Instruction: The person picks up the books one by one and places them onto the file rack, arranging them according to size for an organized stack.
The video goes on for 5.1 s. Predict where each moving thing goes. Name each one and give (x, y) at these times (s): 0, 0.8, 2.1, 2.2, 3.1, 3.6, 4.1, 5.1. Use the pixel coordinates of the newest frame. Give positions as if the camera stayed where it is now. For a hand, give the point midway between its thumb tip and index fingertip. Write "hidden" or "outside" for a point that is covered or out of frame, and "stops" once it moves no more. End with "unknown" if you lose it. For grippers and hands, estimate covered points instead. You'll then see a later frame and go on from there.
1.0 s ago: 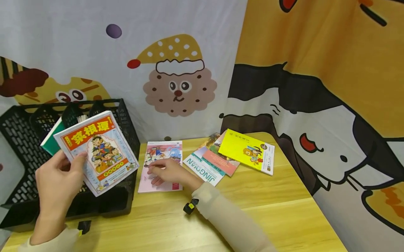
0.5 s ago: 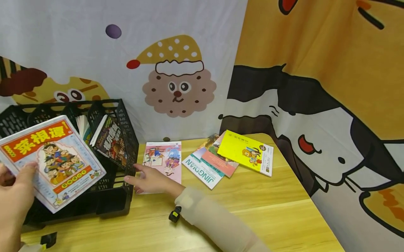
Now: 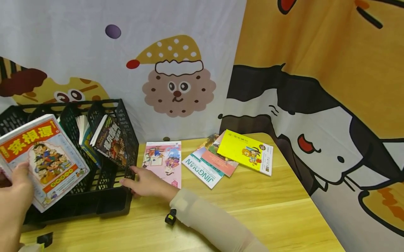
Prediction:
white book with red title banner: (63, 155) (80, 142) (86, 137) (85, 137) (69, 139) stops
right hand: (126, 172) (125, 174) (130, 180) (134, 181) (188, 160) (238, 146) (274, 148) (265, 150)

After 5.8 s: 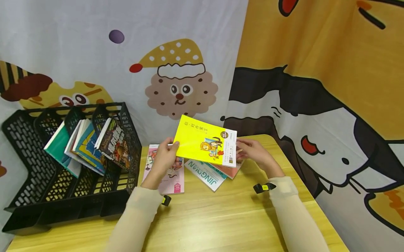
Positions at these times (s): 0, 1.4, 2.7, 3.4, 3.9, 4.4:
yellow book with lion cover: (205, 141) (182, 137) (183, 155) (172, 152) (153, 155) (123, 155)
left hand: (179, 142) (175, 145) (173, 146) (160, 145) (139, 150) (105, 152)
right hand: (237, 141) (201, 145) (196, 146) (192, 157) (184, 164) (173, 175)

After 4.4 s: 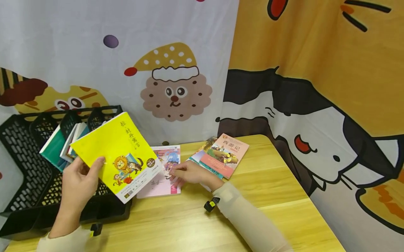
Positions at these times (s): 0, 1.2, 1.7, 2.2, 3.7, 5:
yellow book with lion cover: (118, 157) hidden hidden (25, 152) (52, 139) (33, 138)
right hand: (169, 176) (125, 178) (125, 178) (125, 178) (126, 182) (198, 155)

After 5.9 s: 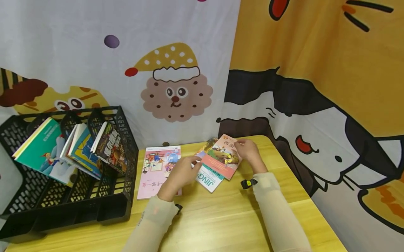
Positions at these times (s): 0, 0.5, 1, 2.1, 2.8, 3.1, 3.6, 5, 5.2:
peach Journey to the West book: (224, 157) (222, 158) (219, 161) (190, 143) (192, 158) (193, 150) (196, 148) (185, 153) (188, 156)
left hand: (203, 162) (203, 172) (203, 172) (170, 147) (172, 156) (170, 150) (178, 153) (171, 141) (175, 143)
right hand: (237, 142) (242, 146) (240, 150) (209, 146) (210, 145) (212, 143) (207, 146) (203, 159) (202, 153)

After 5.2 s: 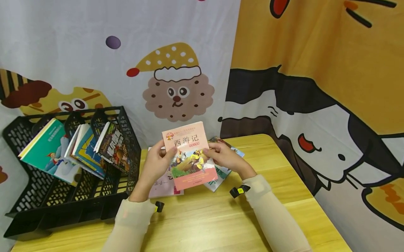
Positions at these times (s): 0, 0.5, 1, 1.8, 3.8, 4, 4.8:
peach Journey to the West book: (189, 155) (189, 157) (180, 155) (144, 158) hidden hidden (65, 148)
left hand: (176, 143) (179, 147) (170, 148) (130, 152) unknown
right hand: (203, 152) (202, 152) (200, 158) (185, 172) (127, 182) stops

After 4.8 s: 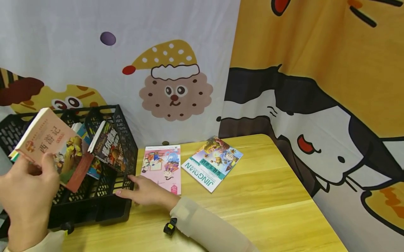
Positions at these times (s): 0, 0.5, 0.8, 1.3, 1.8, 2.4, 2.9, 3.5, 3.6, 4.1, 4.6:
peach Journey to the West book: (58, 148) (69, 144) (65, 140) (65, 141) (77, 146) (79, 147) (82, 157) (84, 152) (84, 152) (81, 149) (77, 146)
left hand: (40, 155) (58, 149) (52, 146) (53, 147) (69, 152) (70, 156) (72, 161) (84, 165) (84, 165) (85, 170) (120, 157)
right hand: (122, 183) (122, 184) (122, 183) (122, 182) (122, 182) (122, 182) (123, 182) (123, 182) (123, 182) (124, 183) (155, 170)

